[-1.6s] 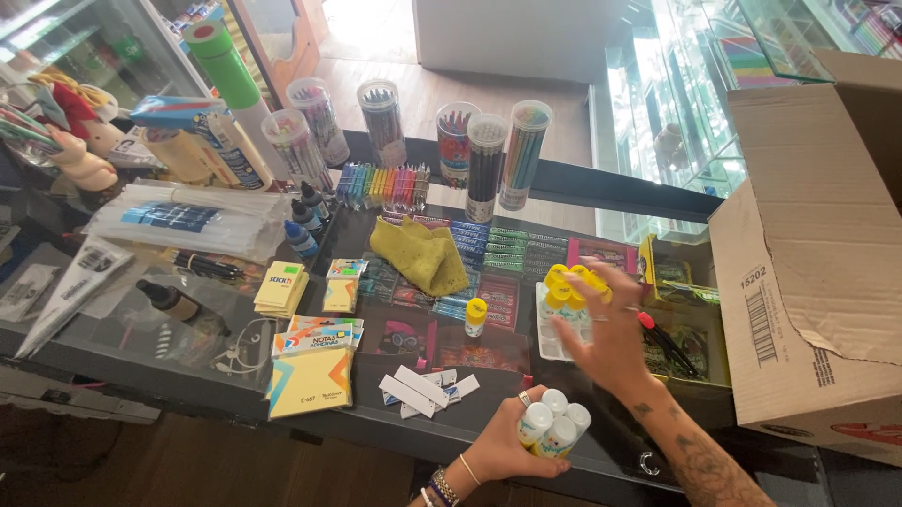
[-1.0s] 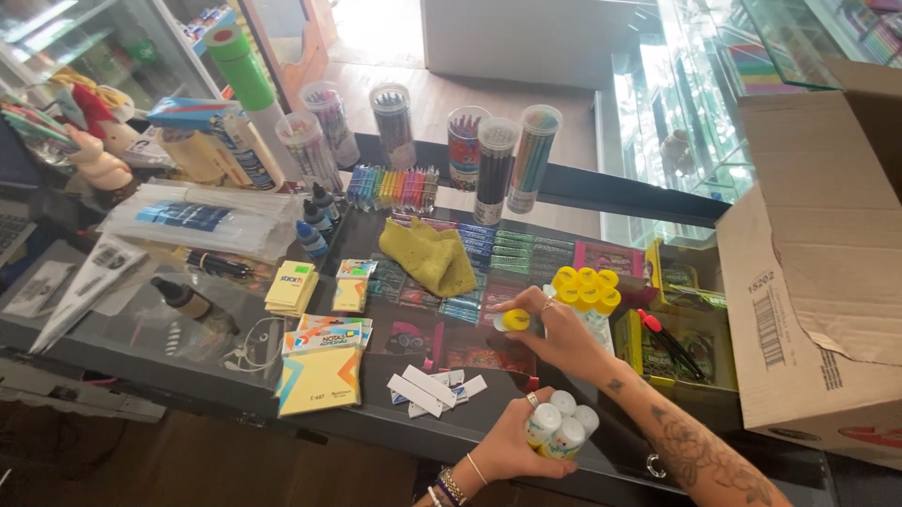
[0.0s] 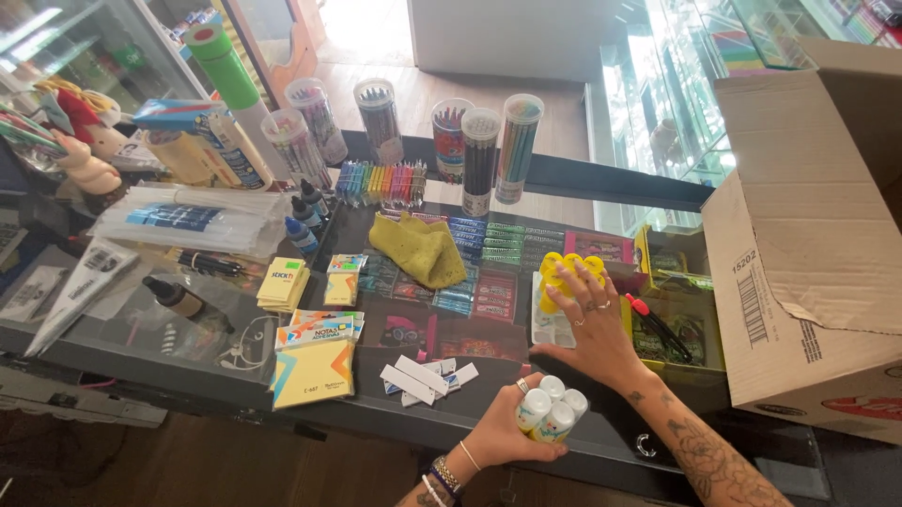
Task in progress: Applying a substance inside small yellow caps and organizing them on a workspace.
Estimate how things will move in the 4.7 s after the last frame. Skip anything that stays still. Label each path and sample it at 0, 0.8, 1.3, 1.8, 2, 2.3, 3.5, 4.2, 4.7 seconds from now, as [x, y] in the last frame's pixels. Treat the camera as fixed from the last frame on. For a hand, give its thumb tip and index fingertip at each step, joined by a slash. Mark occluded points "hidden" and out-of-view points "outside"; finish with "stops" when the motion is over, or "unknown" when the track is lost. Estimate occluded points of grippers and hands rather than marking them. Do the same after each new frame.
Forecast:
white plastic tray of glue sticks: [564, 303] [553, 268] [552, 265] [559, 267] stops
bunch of white-bottomed glue sticks: [551, 411] [547, 408] [549, 415] [506, 375] [520, 373] [505, 315] [480, 313] stops
white glue stick tube: hidden hidden hidden hidden hidden hidden [532, 312] [514, 446] [499, 384]
yellow glue stick cap: hidden hidden hidden hidden hidden hidden hidden [531, 453] [550, 385]
left hand: [567, 449]/[556, 409] [564, 446]/[555, 406] [563, 450]/[557, 412] [544, 401]/[528, 365] [545, 390]/[529, 360] [513, 342]/[513, 309] [436, 322]/[434, 297] [537, 430]/[505, 434] [480, 338]/[493, 382]
right hand: [532, 350]/[548, 291] [543, 234]/[543, 218] [518, 258]/[539, 217] [548, 354]/[527, 312] [518, 399]/[525, 347] [494, 338]/[521, 301] [517, 323]/[519, 311] [500, 480]/[514, 473] [528, 362]/[559, 381]

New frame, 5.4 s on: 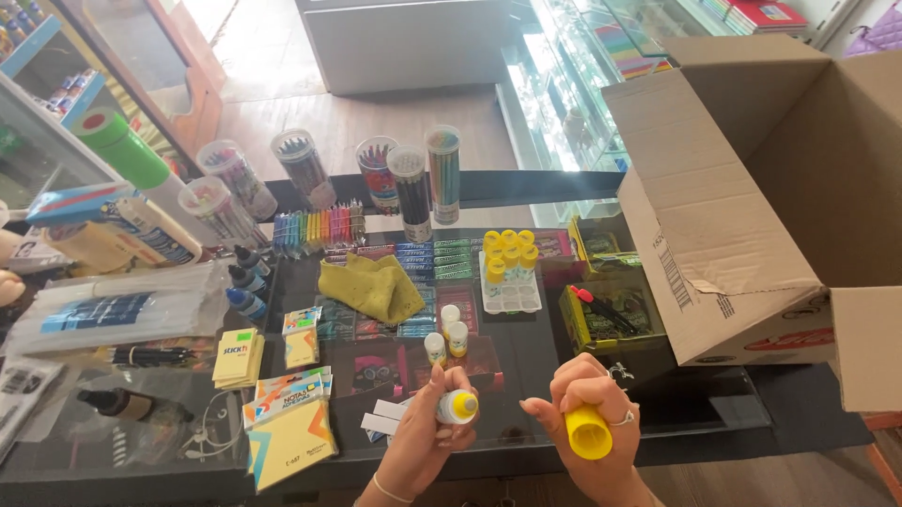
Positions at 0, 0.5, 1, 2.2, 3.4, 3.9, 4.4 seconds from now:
white glue stick tube: [455, 407] [455, 414] [545, 389] [523, 427] [516, 440] [524, 432] [527, 429]
yellow glue stick cap: [589, 434] [586, 415] [590, 387] [544, 417] [524, 436] [537, 430] [542, 427]
left hand: [441, 366]/[470, 403] [444, 371]/[469, 402] [548, 366]/[544, 373] [542, 441]/[529, 426] [534, 409]/[525, 402] [525, 445]/[537, 398] [532, 437]/[535, 398]
right hand: [527, 406]/[566, 406] [527, 395]/[561, 397] [597, 381]/[597, 372] [561, 418]/[547, 403] [509, 459]/[489, 426] [527, 451]/[506, 434] [529, 443]/[513, 432]

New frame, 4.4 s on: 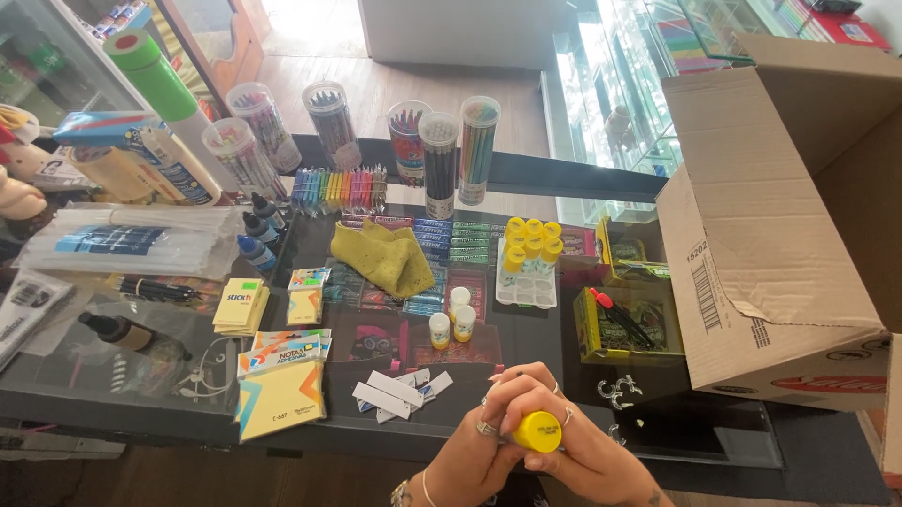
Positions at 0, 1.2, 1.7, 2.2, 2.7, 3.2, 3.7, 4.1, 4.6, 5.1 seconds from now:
white glue stick tube: [521, 430] hidden hidden hidden [537, 342] [537, 276] stops
yellow glue stick cap: [538, 431] [532, 422] [518, 397] [516, 407] [562, 333] [542, 266] [536, 261] stops
white glue stick tube: [464, 321] [464, 321] [464, 321] [464, 321] [464, 321] [464, 321] [464, 321] [467, 321] [494, 382] [507, 408]
yellow glue stick cap: [462, 335] [462, 335] [462, 335] [462, 335] [462, 335] [462, 335] [462, 335] [469, 350] [477, 370] [534, 411]
left hand: [525, 439]/[534, 398] [548, 427]/[548, 403] unknown
right hand: [522, 447]/[507, 431] [505, 421]/[511, 402] [491, 400]/[516, 382] [503, 408]/[504, 367] [537, 339]/[544, 324] [538, 279]/[549, 260] [546, 291]/[545, 254] [463, 335]/[481, 317] [512, 380]/[514, 378] [480, 406]/[536, 409]

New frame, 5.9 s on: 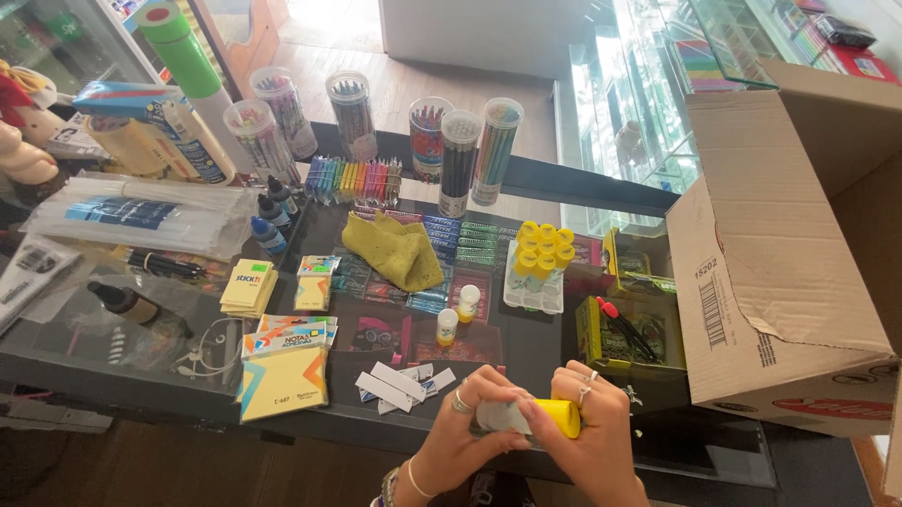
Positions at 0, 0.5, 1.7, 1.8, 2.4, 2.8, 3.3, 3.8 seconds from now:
white glue stick tube: [502, 415] [479, 420] [487, 385] [508, 388] [518, 370] stops
yellow glue stick cap: [558, 417] [583, 414] [581, 420] [588, 420] [562, 445] [518, 428] [503, 415] [508, 416]
black and red pointed tool: [626, 328] [626, 328] [626, 328] [626, 328] [626, 328] [626, 328] [615, 308] [611, 358]
left hand: [524, 434]/[517, 398] [447, 381]/[479, 399] [507, 400]/[507, 371] [524, 399]/[523, 372] [496, 428]/[508, 376] [538, 442]/[524, 412] [516, 430]/[498, 409] [521, 433]/[501, 410]
right hand: [523, 397]/[570, 420] [594, 400]/[564, 410] [593, 386]/[558, 424] [606, 384]/[564, 432] [587, 398]/[552, 464] [572, 382]/[553, 380] [620, 321]/[626, 312] [597, 352]/[580, 347]

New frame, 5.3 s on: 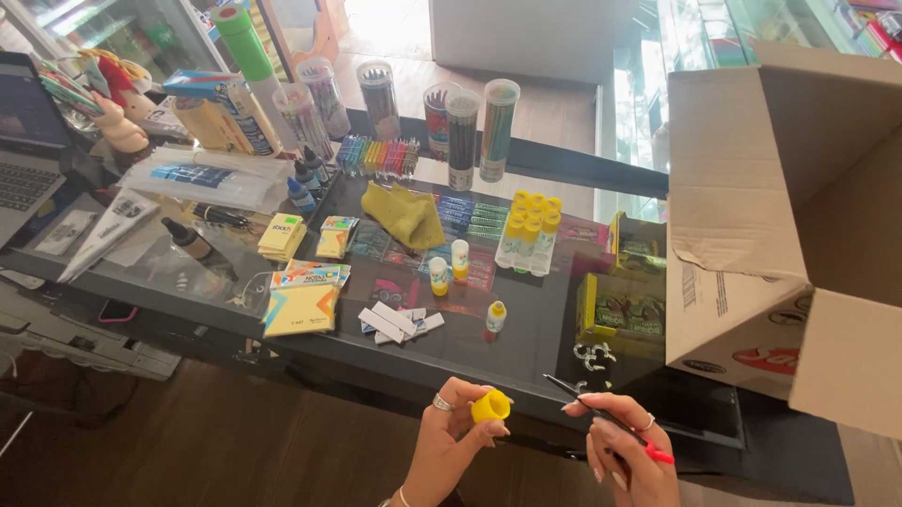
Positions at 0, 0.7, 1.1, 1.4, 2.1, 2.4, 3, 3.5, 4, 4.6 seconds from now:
yellow glue stick cap: [492, 408] [549, 447] [565, 446] [571, 429] [570, 430] [569, 427] [581, 429] [567, 423] stops
black and red pointed tool: [609, 420] outside [619, 502] [643, 484] [641, 479] [599, 486] [606, 481] [624, 476] [632, 481] [579, 479]
left hand: [503, 419]/[493, 396] [566, 454]/[545, 431] [583, 450]/[560, 432] [588, 438]/[567, 417] [589, 449]/[566, 419] [584, 441]/[565, 419] [591, 432]/[575, 416] [583, 427]/[558, 409] [576, 425]/[555, 411] [583, 433]/[556, 416]
right hand: [602, 424]/[584, 399] outside [598, 495]/[611, 490] [605, 458]/[612, 465] [609, 457]/[613, 463] [573, 479]/[584, 486] [579, 471]/[595, 488] [602, 468]/[613, 477] [607, 467]/[616, 471] [557, 477]/[571, 481]

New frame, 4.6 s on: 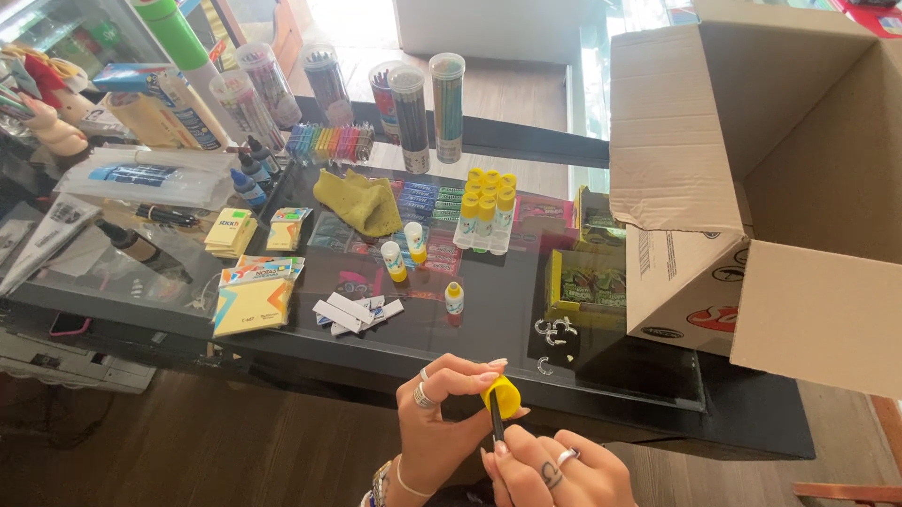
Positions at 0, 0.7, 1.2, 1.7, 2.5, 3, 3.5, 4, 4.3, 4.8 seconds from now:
yellow glue stick cap: [502, 397] [497, 387] [500, 388] [503, 388] [506, 388] [499, 384] [500, 397] [499, 404] [496, 397] [483, 369]
black and red pointed tool: [500, 451] [558, 405] [571, 414] [559, 438] [572, 413] [568, 428] [558, 432] [559, 444] [554, 443] [588, 452]
left hand: [523, 405]/[491, 390] [518, 404]/[488, 382] [520, 407]/[492, 381] [523, 401]/[494, 378] [524, 403]/[497, 379] [515, 394]/[493, 372] [510, 406]/[501, 376] [515, 429]/[505, 384] [515, 417]/[506, 378] [502, 382]/[486, 359]
right hand: [492, 452]/[507, 455] [539, 395]/[541, 403] [561, 404]/[561, 419] [536, 421]/[547, 430] [556, 400]/[561, 414] [553, 411]/[562, 427] [538, 417]/[544, 432] [540, 433]/[550, 441] [536, 432]/[548, 438] [563, 442]/[561, 434]

